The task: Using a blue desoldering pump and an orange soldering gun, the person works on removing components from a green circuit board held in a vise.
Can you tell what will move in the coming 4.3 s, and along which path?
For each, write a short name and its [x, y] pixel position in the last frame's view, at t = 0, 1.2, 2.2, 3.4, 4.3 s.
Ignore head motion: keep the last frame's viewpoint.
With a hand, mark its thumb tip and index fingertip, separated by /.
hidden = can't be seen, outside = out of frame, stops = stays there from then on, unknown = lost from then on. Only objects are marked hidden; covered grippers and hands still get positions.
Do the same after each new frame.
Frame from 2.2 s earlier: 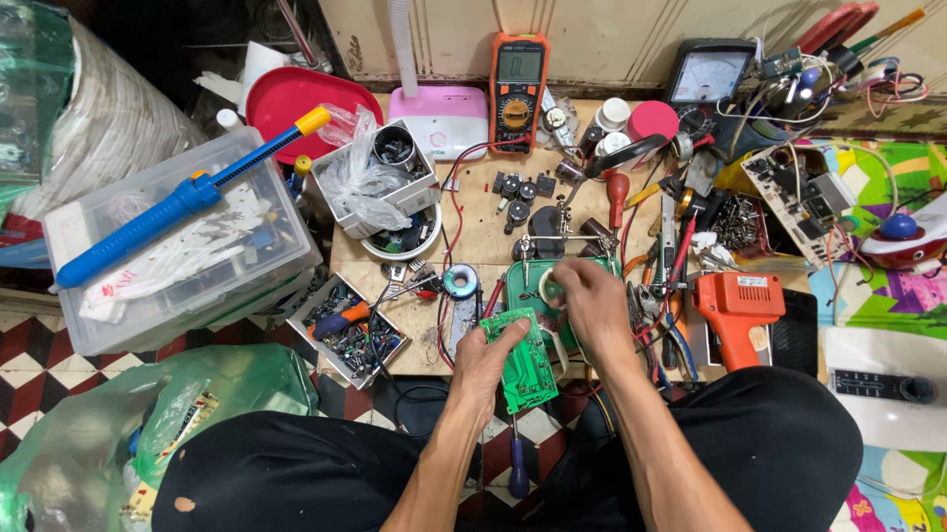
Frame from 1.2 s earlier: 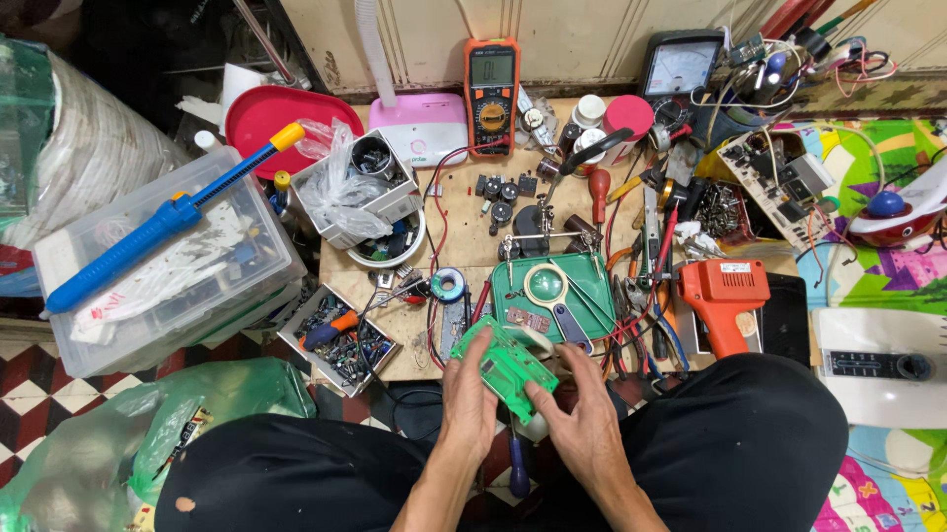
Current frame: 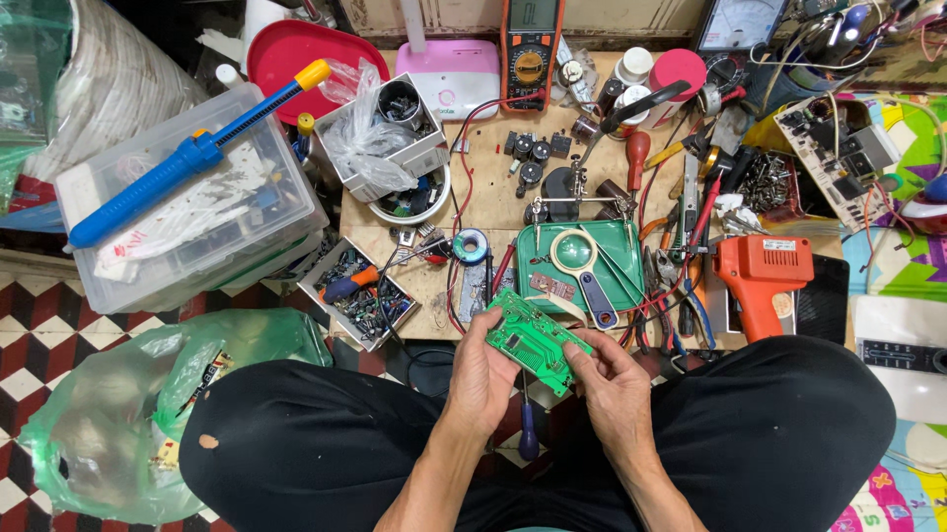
green and yellow circuit board with LCD: [536, 341] [540, 339] [575, 354] [581, 357] [582, 323]
left hand: [499, 310]/[513, 305] [519, 314]/[543, 301] [531, 323]/[540, 306] [533, 326]/[542, 309] [177, 288]/[206, 265]
right hand: [569, 348]/[569, 335] [561, 348]/[554, 305] [613, 331]/[559, 315] [622, 335]/[568, 316] [623, 323]/[559, 324]

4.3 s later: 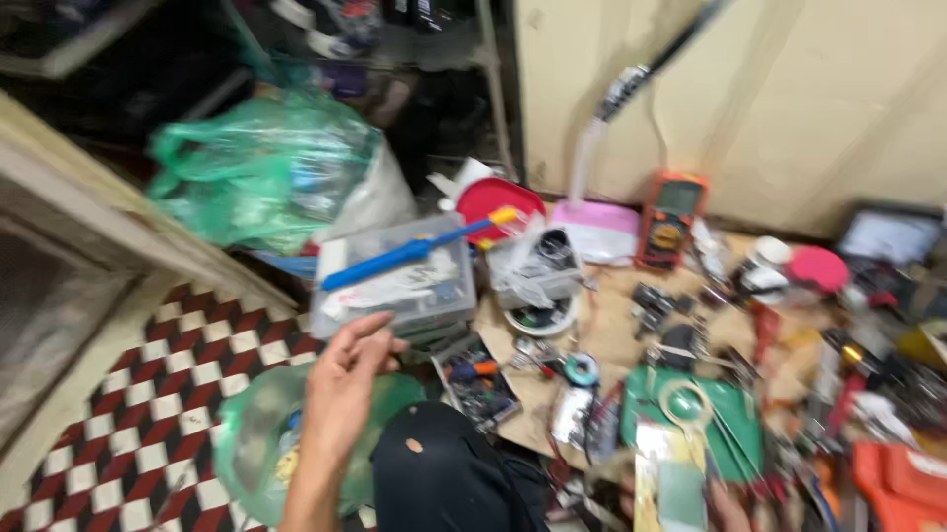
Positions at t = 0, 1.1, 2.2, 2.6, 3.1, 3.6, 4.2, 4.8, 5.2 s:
green and yellow circuit board with LCD: [672, 476] [639, 381] stops
blue desoldering pump with yellow knob: [414, 251] [311, 162] [394, 153] [459, 96] [512, 237] stops
left hand: [381, 336]/[396, 325] [329, 219]/[312, 202] [421, 168]/[406, 156] [474, 115]/[436, 66] [526, 247]/[506, 215] [384, 330]/[365, 277] [369, 335]/[377, 325] [372, 334]/[376, 326] [384, 333]/[387, 326]
right hand: [720, 481]/[650, 464] [641, 331]/[670, 302] [575, 322]/[583, 302] [580, 327]/[588, 306] [592, 335]/[598, 312] [497, 327]/[502, 317] [437, 294]/[455, 273] [440, 289]/[445, 275] [440, 291]/[444, 277]

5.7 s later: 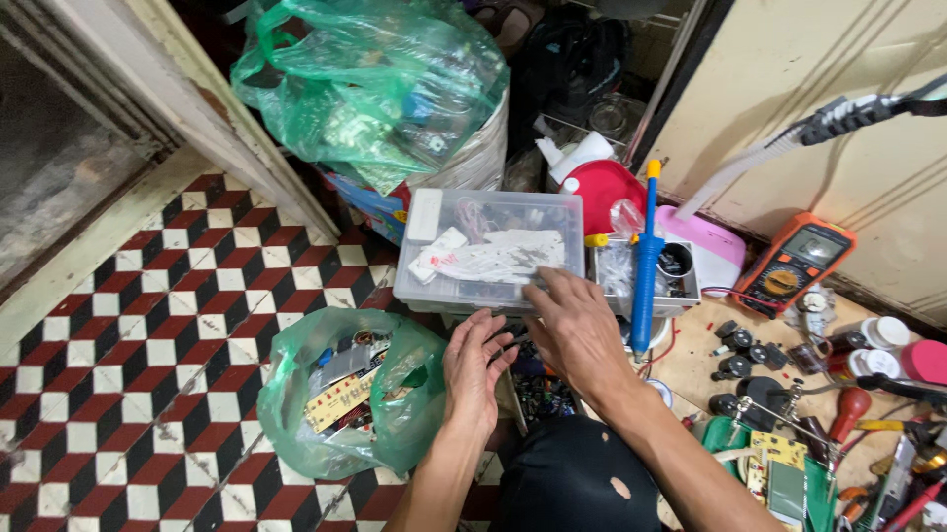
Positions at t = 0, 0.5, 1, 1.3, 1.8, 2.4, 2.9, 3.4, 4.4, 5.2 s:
clear plastic box lid with torn white label: [491, 248] [491, 248] [491, 248] [492, 245] [488, 224] [492, 209] [493, 207] [495, 208] [498, 206] [503, 204]
left hand: [486, 321]/[487, 314] [481, 312]/[483, 307] [487, 298]/[485, 312] [488, 296]/[484, 314] [475, 264]/[479, 266] [552, 286]/[550, 285] [553, 284]/[554, 276] [562, 287]/[563, 281] [546, 283]/[551, 284] [550, 284]/[555, 288]
right hand: [528, 319]/[522, 293] [497, 309]/[491, 283] [517, 316]/[503, 277] [523, 310]/[505, 274] [586, 274]/[578, 237] [600, 232]/[597, 199] [602, 233]/[598, 199] [603, 238]/[599, 202] stops

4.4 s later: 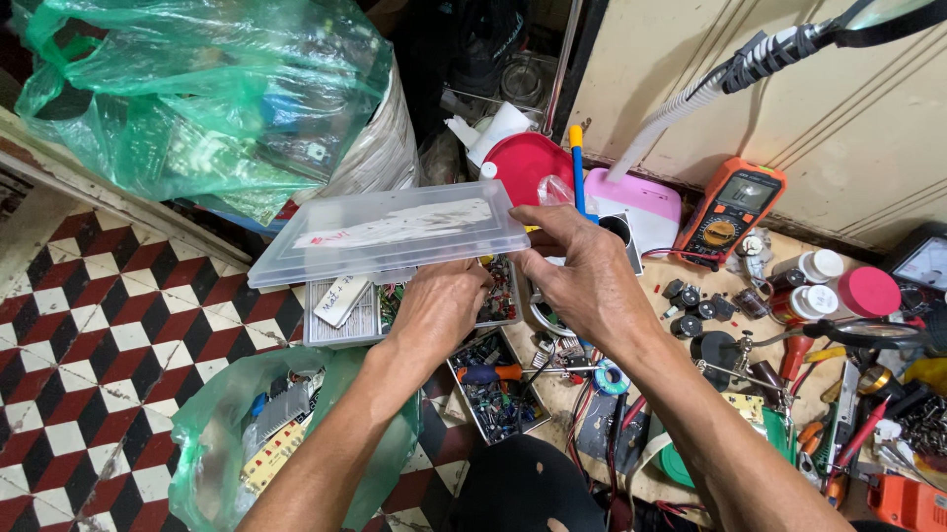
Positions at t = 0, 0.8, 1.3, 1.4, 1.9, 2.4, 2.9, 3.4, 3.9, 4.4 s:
clear plastic box lid with torn white label: [392, 232] [393, 233] [393, 233] [394, 233] [393, 233] [396, 236] [393, 236] [394, 235] [403, 236] [421, 283]
tiny red electronic component: hidden hidden hidden hidden hidden hidden [501, 295] [493, 283] [614, 351] [841, 478]
left hand: [478, 292]/[484, 291] [482, 293]/[489, 294] [496, 293]/[501, 289] [498, 294]/[501, 292] [492, 298]/[485, 295] [500, 300]/[493, 298] [504, 305]/[495, 302] [500, 300]/[494, 299] [511, 334]/[501, 331] [857, 524]/[824, 490]
right hand: [522, 253]/[509, 209] [521, 251]/[509, 207] [520, 250]/[508, 208] [519, 252]/[508, 209] [520, 254]/[508, 210] [519, 261]/[513, 216] [515, 282]/[517, 247] [492, 284]/[489, 272] [523, 284]/[505, 274] [845, 490]/[824, 476]

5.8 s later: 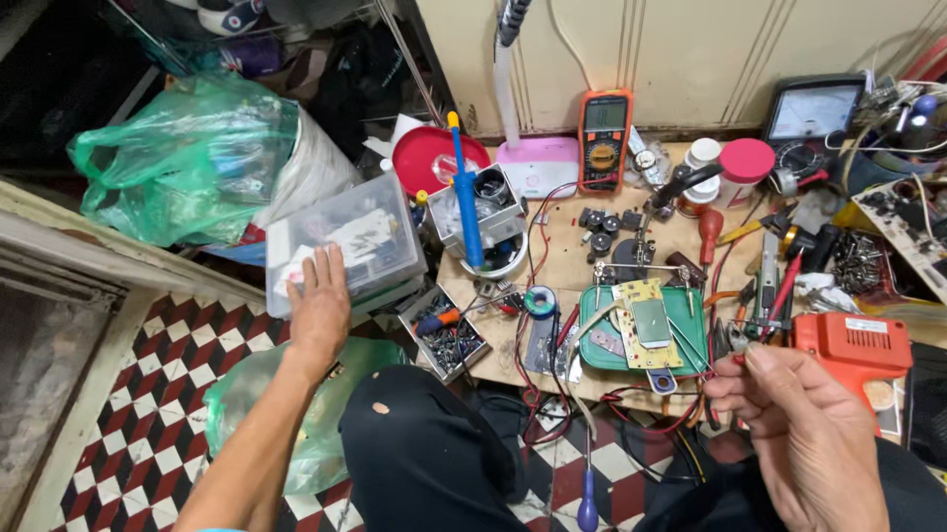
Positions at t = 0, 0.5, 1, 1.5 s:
tiny red electronic component: [738, 359] [615, 408] [570, 393] hidden
left hand: [328, 298]/[331, 251] [432, 307]/[412, 257] [569, 407]/[568, 386] [481, 350]/[479, 346]
right hand: [755, 358]/[738, 364] [633, 408]/[626, 408] [579, 392]/[575, 398] [546, 411]/[534, 414]

